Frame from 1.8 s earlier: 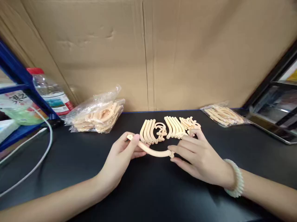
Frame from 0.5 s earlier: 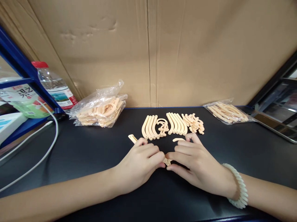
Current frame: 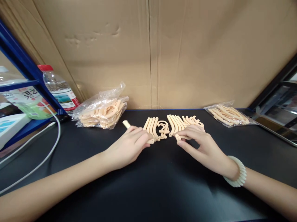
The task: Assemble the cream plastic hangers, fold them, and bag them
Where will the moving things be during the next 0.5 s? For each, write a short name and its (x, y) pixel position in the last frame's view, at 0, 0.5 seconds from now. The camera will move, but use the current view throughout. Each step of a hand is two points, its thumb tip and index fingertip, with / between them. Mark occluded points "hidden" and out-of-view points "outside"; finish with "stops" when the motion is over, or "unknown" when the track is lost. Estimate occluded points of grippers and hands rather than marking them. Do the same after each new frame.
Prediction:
cream hanger hook: (181, 136) (176, 132)
left hand: (149, 142)/(152, 143) (139, 139)/(148, 140)
right hand: (179, 141)/(176, 139) (179, 136)/(173, 133)

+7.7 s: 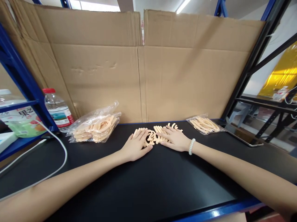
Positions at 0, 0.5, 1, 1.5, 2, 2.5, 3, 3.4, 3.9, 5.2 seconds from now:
cream hanger arm: (135, 134) (134, 128) (133, 128) (133, 128) (133, 128) (133, 128) (133, 128) (132, 130) (128, 130) (129, 129)
cream hanger hook: hidden hidden hidden hidden hidden hidden hidden hidden (156, 127) (164, 134)
cream hanger arm: (138, 134) (137, 127) stops
row of cream hanger arms: (143, 133) (141, 127) stops
pile of cream hanger hooks: (152, 137) (149, 129) (152, 127) stops
row of cream hanger arms: (161, 133) (158, 127) (161, 127) stops
left hand: (153, 145)/(148, 131) (151, 137)/(148, 125) (155, 141)/(156, 133) (145, 139)/(149, 131) (140, 138)/(147, 135) (140, 137)/(146, 136) (135, 134)/(139, 131) (132, 137)/(134, 133) (130, 136)/(129, 138) (128, 132)/(131, 126)
right hand: (161, 143)/(157, 133) (160, 132)/(157, 124) (170, 136)/(167, 127) (169, 133)/(167, 124) (169, 131)/(168, 126) (174, 121)/(175, 121) (177, 121)/(175, 123) (160, 129)/(161, 129) (155, 126)/(159, 127) (160, 137)/(162, 139)

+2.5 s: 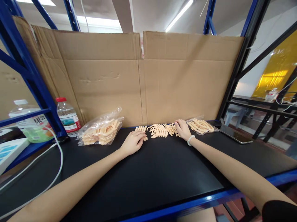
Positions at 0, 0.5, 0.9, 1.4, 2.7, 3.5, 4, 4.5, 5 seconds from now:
cream hanger arm: (136, 130) (136, 130) (135, 133) (132, 133) (132, 132) (146, 141) (148, 142) (147, 142) (144, 140)
cream hanger hook: hidden hidden hidden (157, 129) (164, 135) stops
left hand: (142, 139)/(147, 138) (137, 136)/(141, 134) (135, 139)/(136, 135) (133, 138)/(133, 140) (132, 135)/(134, 129) (151, 144)/(152, 144) (152, 146)/(153, 146) (152, 146)/(152, 144) (151, 142)/(149, 142)
right hand: (173, 124)/(174, 123) (175, 124)/(173, 125) (160, 131)/(161, 131) (155, 129)/(159, 130) (160, 137)/(162, 139) (160, 142)/(160, 144) (159, 144)/(160, 146) (157, 147)/(160, 148) (158, 142)/(157, 145)

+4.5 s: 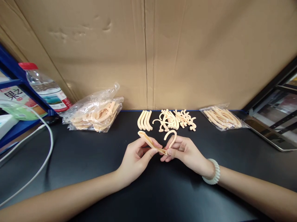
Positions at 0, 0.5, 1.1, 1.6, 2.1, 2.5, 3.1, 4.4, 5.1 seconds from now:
cream hanger arm: (151, 144) (147, 139) (144, 136) (139, 135) (138, 135) (138, 134) (143, 134) (149, 141) (150, 139)
cream hanger hook: (173, 137) (174, 135) (162, 131) (158, 128) (156, 128) (157, 127) (159, 127) (159, 145) (161, 136)
cream hanger arm: hidden hidden hidden hidden (166, 110) (172, 96) (179, 135) (179, 141) (179, 138)
left hand: (157, 148)/(158, 147) (156, 143)/(153, 140) (160, 146)/(153, 143) (158, 143)/(150, 142) (157, 144)/(149, 142) (156, 142)/(149, 141) (161, 146)/(156, 140) (164, 158)/(162, 157) (162, 154)/(159, 150)
right hand: (165, 151)/(168, 151) (167, 144)/(165, 146) (172, 131)/(169, 128) (167, 111)/(164, 112) (167, 110)/(167, 113) (176, 88)/(175, 91) (188, 118)/(185, 119) (190, 128)/(185, 126) (168, 150)/(168, 148)

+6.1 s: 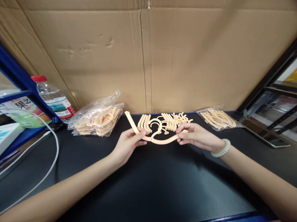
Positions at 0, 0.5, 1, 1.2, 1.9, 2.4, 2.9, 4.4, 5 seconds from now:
cream hanger arm: (136, 131) (146, 147) (150, 160) (151, 159) (149, 158) (149, 158) (149, 154) (147, 149) (147, 149)
cream hanger hook: (158, 126) (170, 135) (168, 145) (169, 144) (168, 142) (166, 141) (164, 136) (161, 133) (161, 133)
cream hanger arm: (171, 139) (183, 152) (192, 163) (194, 163) (189, 162) (187, 159) (184, 157) (180, 152) (180, 152)
left hand: (148, 132)/(147, 133) (145, 149)/(144, 146) (144, 160)/(146, 160) (145, 160)/(145, 159) (143, 159)/(141, 159) (143, 158)/(141, 159) (143, 154)/(141, 156) (138, 136)/(139, 133) (137, 133)/(142, 131)
right hand: (178, 136)/(178, 135) (192, 150)/(193, 148) (200, 156)/(198, 154) (201, 157)/(198, 154) (200, 159)/(199, 155) (199, 158)/(199, 153) (195, 157)/(198, 151) (178, 130)/(176, 129) (170, 127)/(168, 129)

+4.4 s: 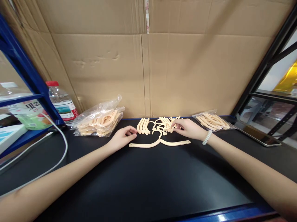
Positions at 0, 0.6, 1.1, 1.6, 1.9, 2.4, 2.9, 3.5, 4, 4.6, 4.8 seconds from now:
cream hanger arm: (138, 126) (138, 127) (137, 129) (135, 126) (136, 121) (149, 138) (143, 139) (142, 139) (143, 142) (144, 148) (144, 147)
cream hanger hook: hidden (165, 129) (177, 118) (177, 119) (178, 125) (172, 133) (168, 133) (167, 133) (166, 133) (166, 136) (166, 136)
left hand: (137, 135)/(137, 134) (136, 134)/(140, 131) (132, 136)/(138, 135) (133, 134)/(136, 136) (136, 129)/(138, 132) (156, 146)/(149, 146) (156, 144)/(151, 144) (158, 149)/(151, 145) (158, 149)/(152, 147) (158, 151)/(153, 150) (159, 152)/(154, 150)
right hand: (175, 129)/(172, 129) (167, 129)/(166, 131) (179, 120)/(179, 121) (178, 120)/(180, 122) (176, 121)/(177, 123) (166, 139)/(173, 132) (164, 140)/(161, 133) (162, 136)/(167, 138) (161, 138)/(166, 139) (160, 139)/(167, 141) (160, 139)/(167, 142)

